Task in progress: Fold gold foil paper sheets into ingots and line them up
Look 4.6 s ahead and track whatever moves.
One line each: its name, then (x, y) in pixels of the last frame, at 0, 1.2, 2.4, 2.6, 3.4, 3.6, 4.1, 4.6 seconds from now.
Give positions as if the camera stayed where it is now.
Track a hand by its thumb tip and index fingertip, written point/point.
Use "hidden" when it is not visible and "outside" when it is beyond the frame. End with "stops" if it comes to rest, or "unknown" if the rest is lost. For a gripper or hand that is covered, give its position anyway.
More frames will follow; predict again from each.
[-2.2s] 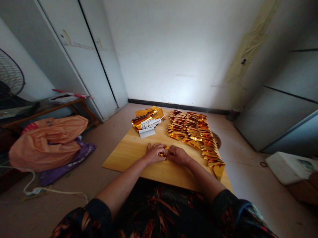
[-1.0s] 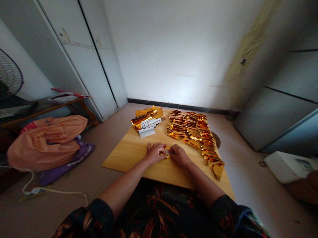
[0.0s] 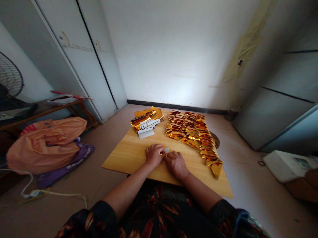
left hand: (165, 154)/(164, 155) (165, 153)/(165, 151) (164, 147)/(166, 147) (164, 148)/(167, 147) (164, 149)/(166, 146) (164, 149)/(166, 146) (162, 153)/(163, 152) (163, 153)/(163, 154)
right hand: (166, 160)/(166, 162) (170, 155)/(171, 156) (176, 152)/(176, 153) (176, 151)/(176, 153) (176, 151)/(177, 151) (176, 151)/(177, 153) (176, 154)/(175, 155) (175, 154)/(176, 156)

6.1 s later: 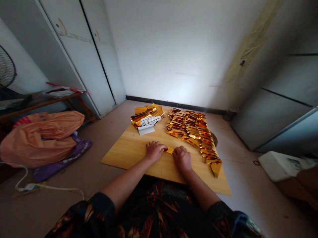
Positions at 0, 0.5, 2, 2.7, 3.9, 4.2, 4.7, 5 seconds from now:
right hand: (175, 151)/(175, 153) (175, 151)/(175, 153) (170, 150)/(174, 150) (177, 151)/(175, 150) (171, 151)/(175, 147) (173, 149)/(176, 147) (162, 151)/(174, 145) (163, 153)/(173, 145)

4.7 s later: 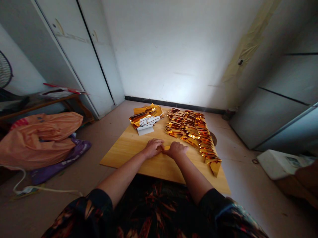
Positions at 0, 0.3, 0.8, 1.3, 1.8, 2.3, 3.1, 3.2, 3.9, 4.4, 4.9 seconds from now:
left hand: (160, 149)/(163, 149) (160, 151)/(163, 150) (160, 151)/(163, 149) (160, 151)/(163, 150) (160, 150)/(163, 150) (159, 153)/(161, 154) (159, 152)/(160, 154) (161, 152)/(163, 154) (164, 149)/(170, 148) (168, 150)/(172, 150) (169, 149)/(171, 150)
right hand: (162, 151)/(173, 145) (162, 153)/(172, 145) (169, 152)/(174, 146) (179, 150)/(176, 150) (168, 148)/(164, 147) (163, 151)/(164, 148) (169, 147)/(166, 145) (168, 147)/(166, 145) (173, 148)/(172, 146) (173, 149)/(175, 150) (173, 151)/(174, 150)

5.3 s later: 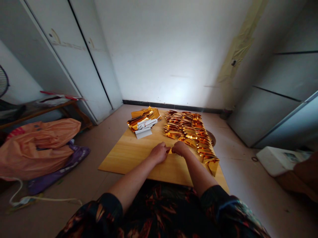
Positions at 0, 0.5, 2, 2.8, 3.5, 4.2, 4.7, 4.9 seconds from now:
gold foil paper ingot: (170, 151) (171, 151) (170, 151) (168, 150) (165, 146) stops
left hand: (167, 151)/(169, 152) (168, 151)/(170, 151) (168, 152)/(170, 152) (166, 152)/(170, 151) (165, 148)/(165, 141) (165, 149)/(167, 144) (164, 147)/(166, 140) (163, 148)/(165, 139)

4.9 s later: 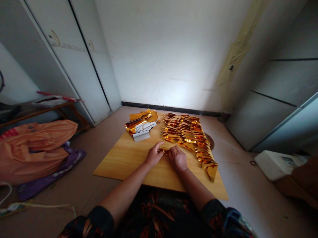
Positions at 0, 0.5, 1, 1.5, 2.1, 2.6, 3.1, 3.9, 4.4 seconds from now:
gold foil paper ingot: (164, 150) (165, 151) (165, 150) (168, 147) (177, 149) (199, 145) (191, 143) (179, 138) (177, 139)
left hand: (161, 152)/(164, 142) (161, 153)/(164, 143) (162, 152)/(163, 143) (164, 150)/(163, 141) (173, 151)/(172, 141) (172, 155)/(172, 144) (172, 156)/(172, 146) (171, 154)/(175, 146) (173, 152)/(176, 142)
right hand: (170, 150)/(170, 153) (171, 150)/(171, 152) (171, 150)/(171, 152) (177, 150)/(176, 150) (185, 152)/(183, 152) (200, 146)/(198, 146) (192, 144)/(190, 144) (182, 141)/(179, 140) (181, 139)/(178, 140)

